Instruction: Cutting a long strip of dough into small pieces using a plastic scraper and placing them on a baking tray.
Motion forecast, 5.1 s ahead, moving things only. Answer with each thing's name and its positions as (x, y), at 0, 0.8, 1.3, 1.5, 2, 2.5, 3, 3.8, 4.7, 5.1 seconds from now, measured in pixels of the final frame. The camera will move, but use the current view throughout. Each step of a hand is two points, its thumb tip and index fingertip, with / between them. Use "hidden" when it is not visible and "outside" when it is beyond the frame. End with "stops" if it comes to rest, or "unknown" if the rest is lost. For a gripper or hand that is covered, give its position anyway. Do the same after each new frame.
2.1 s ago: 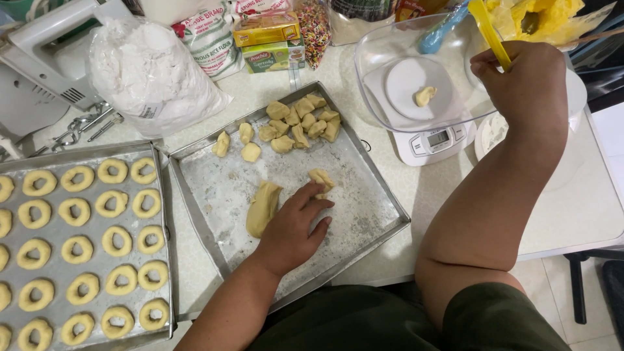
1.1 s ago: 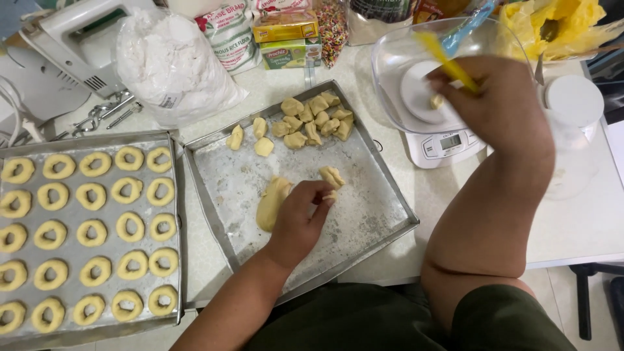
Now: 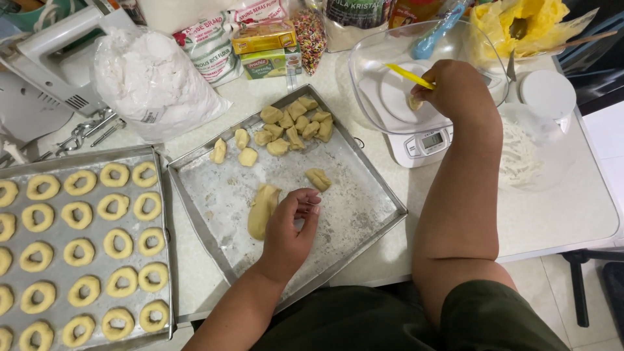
yellow plastic scraper: (409, 76) (484, 47) (469, 52) (452, 66) (413, 83) (305, 201) (304, 225) (440, 52) (452, 50) (493, 32)
left hand: (316, 209)/(316, 194) (318, 211)/(321, 202) (318, 211)/(322, 205) (319, 212)/(323, 206) (318, 211)/(323, 205) (302, 195)/(299, 168) (287, 196)/(291, 193) (321, 208)/(317, 208) (326, 213)/(324, 209) (317, 209)/(326, 199)
right hand: (413, 95)/(426, 85) (472, 64)/(483, 55) (464, 75)/(465, 69) (453, 84)/(463, 79) (428, 111)/(429, 97) (326, 190)/(292, 181) (314, 197)/(294, 193) (437, 83)/(450, 62) (448, 68)/(450, 63) (475, 39)/(491, 48)

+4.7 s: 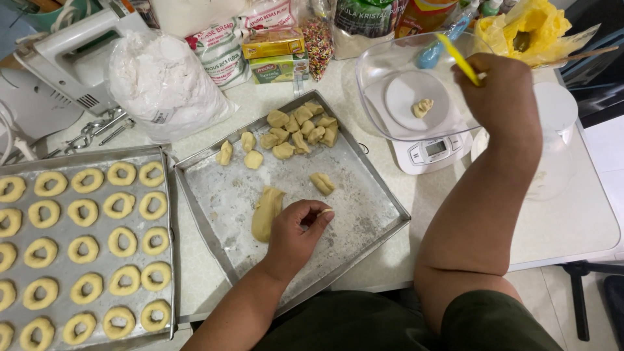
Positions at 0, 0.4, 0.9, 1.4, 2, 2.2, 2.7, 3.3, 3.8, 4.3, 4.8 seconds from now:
yellow plastic scraper: (458, 59) (499, 43) (496, 46) (492, 49) (497, 41) (500, 42) (481, 53) (418, 91) (426, 86) (376, 142) (290, 231)
tiny dough scrap: (327, 211) hidden hidden hidden hidden hidden (322, 218) (330, 221) (331, 222) (320, 209) (325, 214)
left hand: (331, 215)/(329, 212) (322, 212)/(331, 202) (313, 207)/(324, 204) (316, 208)/(322, 219) (326, 215)/(316, 231) (329, 216)/(316, 229) (336, 221)/(329, 224) (338, 226)/(335, 220) (341, 228)/(336, 222) (321, 214)/(323, 202) (296, 202)/(300, 200)
right hand: (454, 77)/(456, 72) (481, 49)/(497, 59) (480, 51)/(495, 57) (476, 53)/(490, 54) (483, 58)/(506, 77) (489, 60)/(507, 69) (479, 72)/(487, 81) (425, 108)/(437, 100) (432, 103)/(443, 95) (389, 149)/(364, 137) (330, 203)/(301, 207)

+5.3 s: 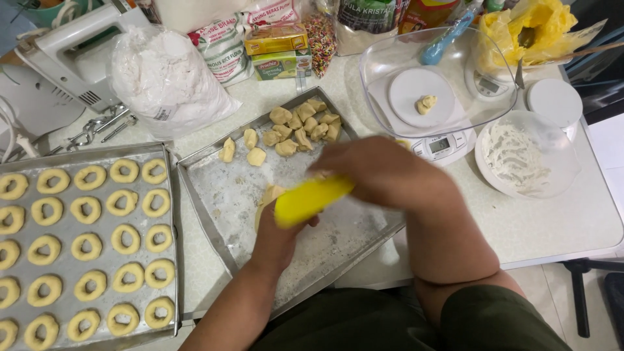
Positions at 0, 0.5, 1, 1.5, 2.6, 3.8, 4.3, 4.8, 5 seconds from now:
yellow plastic scraper: (313, 199) (421, 84) (420, 75) (300, 204) (294, 200) (310, 144) (277, 177) (271, 182) (267, 180)
lumpy dough piece: (426, 104) (423, 105) (414, 89) hidden hidden (224, 169) stops
oblong dough slice: (325, 180) (325, 180) (325, 180) hidden hidden (282, 170) (253, 164) stops
tiny dough scrap: (334, 216) (338, 221) (343, 231) stops
left hand: (311, 210)/(310, 201) (342, 224)/(345, 219) (341, 227)/(351, 218) (309, 210)/(301, 181) (276, 193)/(268, 186) (284, 176)/(281, 155) (255, 172)/(252, 147) (262, 189)/(259, 162) (264, 192)/(263, 166)
right hand: (347, 177)/(322, 180) (429, 102)/(439, 94) (414, 95)/(427, 83) (320, 195)/(299, 191) (309, 192)/(285, 184) (301, 167)/(286, 127) (291, 185)/(269, 149) (303, 190)/(259, 153) (306, 190)/(262, 155)

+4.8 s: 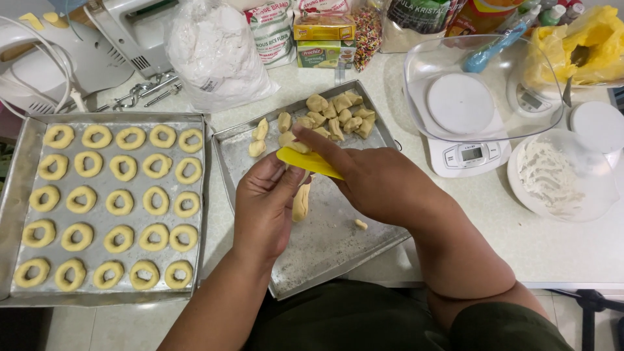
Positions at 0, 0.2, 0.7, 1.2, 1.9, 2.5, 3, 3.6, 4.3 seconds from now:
yellow plastic scraper: (309, 163) (306, 160) (390, 173) (356, 195) (488, 70) (563, 54) (542, 55) (478, 92) (385, 159)
oblong dough slice: (293, 143) (292, 141) (275, 154) (373, 131) (475, 107) (477, 116) (477, 116) (473, 116) hidden
small dough offcut: hidden hidden hidden hidden (355, 168) (353, 170) (357, 175) (365, 195) (376, 222)
left hand: (301, 168)/(300, 141) (303, 170)/(303, 145) (267, 155)/(276, 132) (340, 191)/(325, 171) (361, 202)/(366, 189) (360, 209)/(360, 184) (363, 209)/(361, 184) (365, 212)/(363, 182) (359, 193)/(352, 153)
right hand: (339, 175)/(301, 132) (343, 174)/(305, 135) (409, 181)/(369, 163) (390, 190)/(346, 173) (486, 101)/(494, 91) (546, 73)/(564, 70) (533, 78)/(545, 71) (489, 117)/(498, 103) (409, 161)/(392, 147)

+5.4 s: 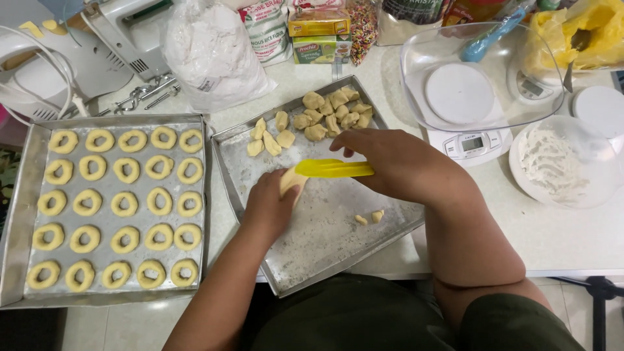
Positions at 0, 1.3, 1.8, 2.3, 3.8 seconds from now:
yellow plastic scraper: (334, 170) (313, 147) (361, 146) (341, 169) (349, 146)
long thick dough strip: (292, 182) (321, 178) (339, 168) (336, 175) (336, 174)
left hand: (298, 188)/(287, 171) (326, 188)/(310, 173) (335, 177)/(329, 169) stops
right hand: (360, 174)/(340, 150) (317, 164)/(328, 148) (366, 171)/(368, 151) (357, 189)/(357, 188) (353, 176)/(360, 153)

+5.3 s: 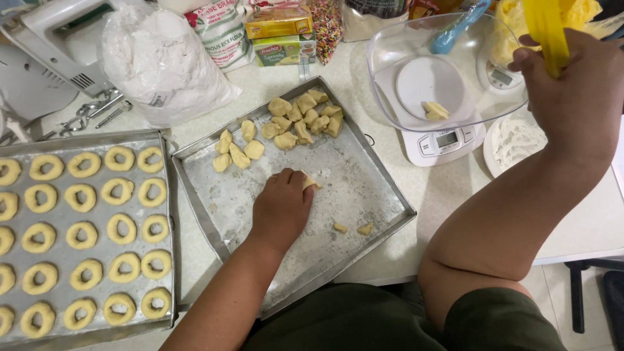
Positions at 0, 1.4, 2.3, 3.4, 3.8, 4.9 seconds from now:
yellow plastic scraper: (546, 31) (430, 76) (309, 171) (303, 186) (321, 197) (445, 54)
long thick dough strip: (308, 181) (309, 182) (300, 186) (299, 192) stops
ridged dough chunk: (435, 110) (436, 106) (291, 160) stops
small dough wedge: hidden hidden hidden hidden (302, 181) (434, 87)
left hand: (310, 188)/(301, 180) (311, 187)/(305, 181) (301, 194)/(293, 183) (298, 191)/(289, 186) stops
right hand: (518, 50)/(528, 42) (442, 103)/(455, 101) (330, 190)/(330, 177) (328, 213)/(323, 210) (343, 218)/(342, 211) (442, 93)/(459, 85)

